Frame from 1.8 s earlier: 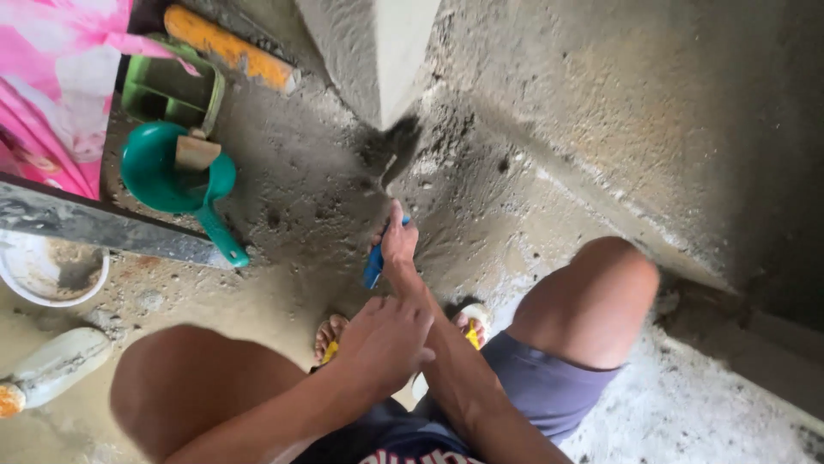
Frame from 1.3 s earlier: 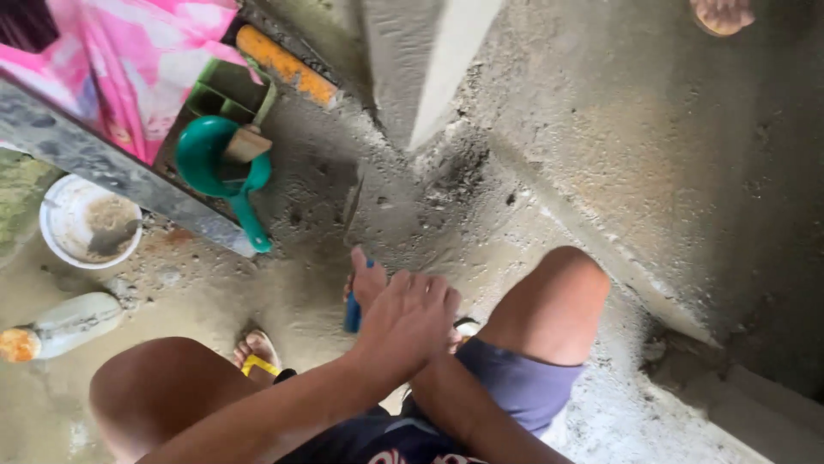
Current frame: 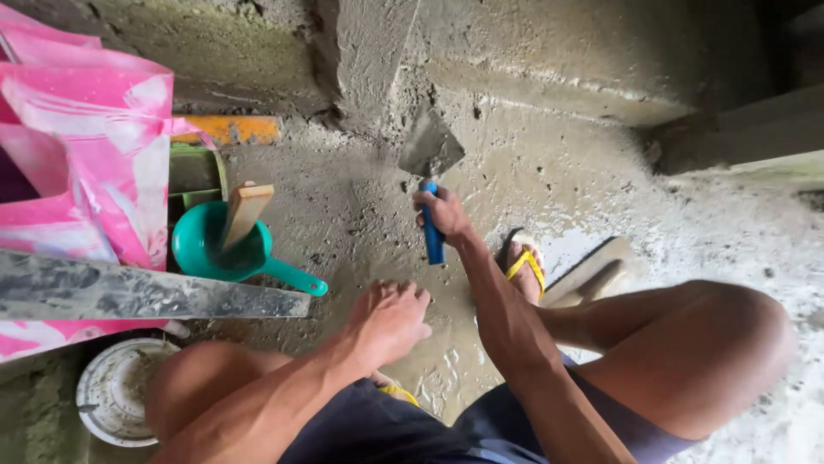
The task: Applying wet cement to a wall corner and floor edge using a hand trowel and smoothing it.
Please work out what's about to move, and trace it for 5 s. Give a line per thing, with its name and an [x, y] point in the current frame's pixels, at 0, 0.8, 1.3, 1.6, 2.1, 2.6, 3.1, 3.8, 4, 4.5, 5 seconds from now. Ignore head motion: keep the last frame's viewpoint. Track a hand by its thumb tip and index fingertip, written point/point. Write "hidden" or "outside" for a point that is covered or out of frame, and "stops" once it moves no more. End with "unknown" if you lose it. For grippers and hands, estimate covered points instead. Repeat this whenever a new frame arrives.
hand trowel with blue handle: [429, 180] [407, 157] [407, 165] [410, 164] [407, 161] [405, 158] [405, 155] [410, 167] [411, 162] [388, 218] [355, 207]
left hand: [428, 326]/[420, 305] [422, 335]/[416, 303] [422, 348]/[410, 323] [421, 349]/[407, 321] [422, 352]/[408, 325] [425, 349]/[410, 324] [425, 350]/[410, 325] [423, 350]/[410, 324] [423, 345]/[409, 321] [431, 340]/[425, 317] [424, 333]/[425, 322]
right hand: [415, 195]/[419, 199] [393, 171]/[399, 178] [391, 178]/[393, 186] [393, 174]/[396, 183] [390, 177]/[394, 181] [393, 171]/[394, 173] [390, 174]/[394, 174] [395, 186]/[400, 188] [394, 180]/[399, 181] [378, 230]/[383, 234] [354, 219]/[355, 218]

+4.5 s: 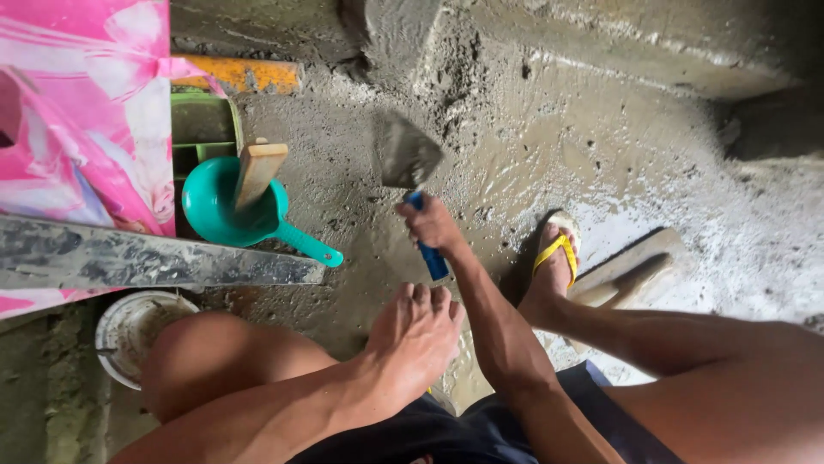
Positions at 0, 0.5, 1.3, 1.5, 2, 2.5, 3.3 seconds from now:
hand trowel with blue handle: [415, 191] [380, 176] [459, 196] [472, 200] [509, 232] [724, 249] [725, 218]
left hand: [450, 335]/[446, 309] [443, 329]/[446, 316] [579, 402]/[580, 387] [564, 402]/[556, 371] [572, 339]/[552, 328] [793, 405]/[765, 372] [810, 366]/[800, 350]
right hand: [403, 204]/[407, 208] [377, 189]/[378, 187] [461, 209]/[455, 216] [467, 212]/[467, 222] [505, 249]/[508, 256] [701, 259]/[697, 264] [710, 227]/[705, 226]

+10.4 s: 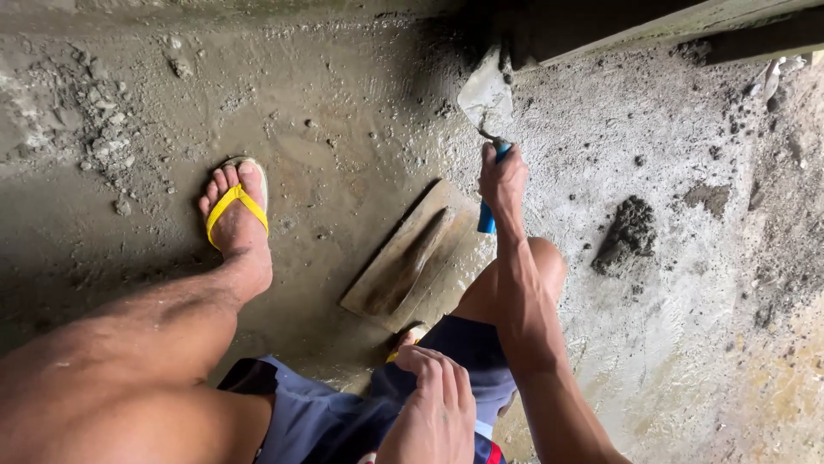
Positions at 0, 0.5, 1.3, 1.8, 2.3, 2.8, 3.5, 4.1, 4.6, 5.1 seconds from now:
hand trowel with blue handle: [492, 135] [489, 117] [478, 128] [494, 129] [497, 129] [490, 131] [477, 143] [491, 134] [479, 150] [502, 161]
right hand: [490, 145]/[493, 155] [483, 123]/[486, 134] [478, 135]/[477, 147] [495, 133]/[494, 145] [499, 137]/[498, 146] [489, 137]/[488, 146] [478, 147]/[478, 157] [489, 140]/[488, 151] [476, 158]/[474, 170] [489, 157]/[486, 163]

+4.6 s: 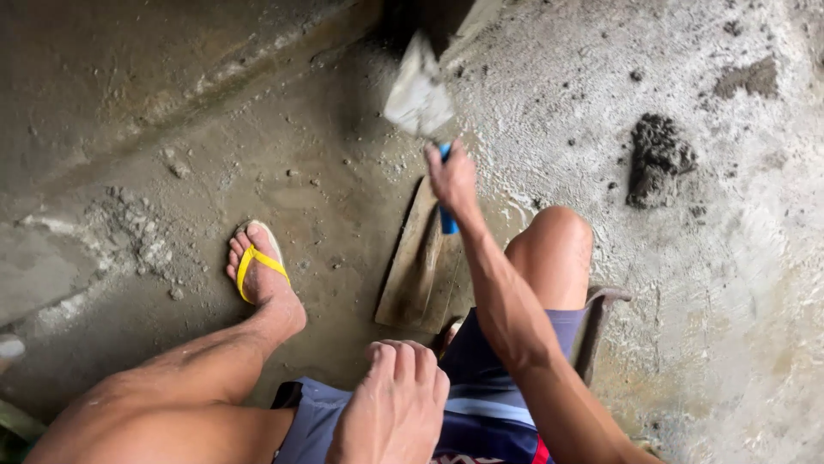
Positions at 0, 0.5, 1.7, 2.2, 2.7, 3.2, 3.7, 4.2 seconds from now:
hand trowel with blue handle: [431, 138] [463, 138] [476, 91] [470, 90] [470, 87] [467, 118] [466, 88] [478, 88]
left hand: [424, 386]/[421, 361] [396, 409]/[399, 357] [386, 403]/[388, 354] [385, 410]/[388, 361] [386, 406]/[388, 354] [387, 407]/[389, 355] [388, 410]/[389, 356] [395, 399]/[393, 355]
right hand: [432, 146]/[436, 157] [448, 140]/[450, 146] [449, 92]/[453, 101] [443, 91]/[446, 98] [447, 87]/[448, 83] [447, 114]/[449, 121] [442, 86]/[446, 95] [455, 87]/[457, 96]

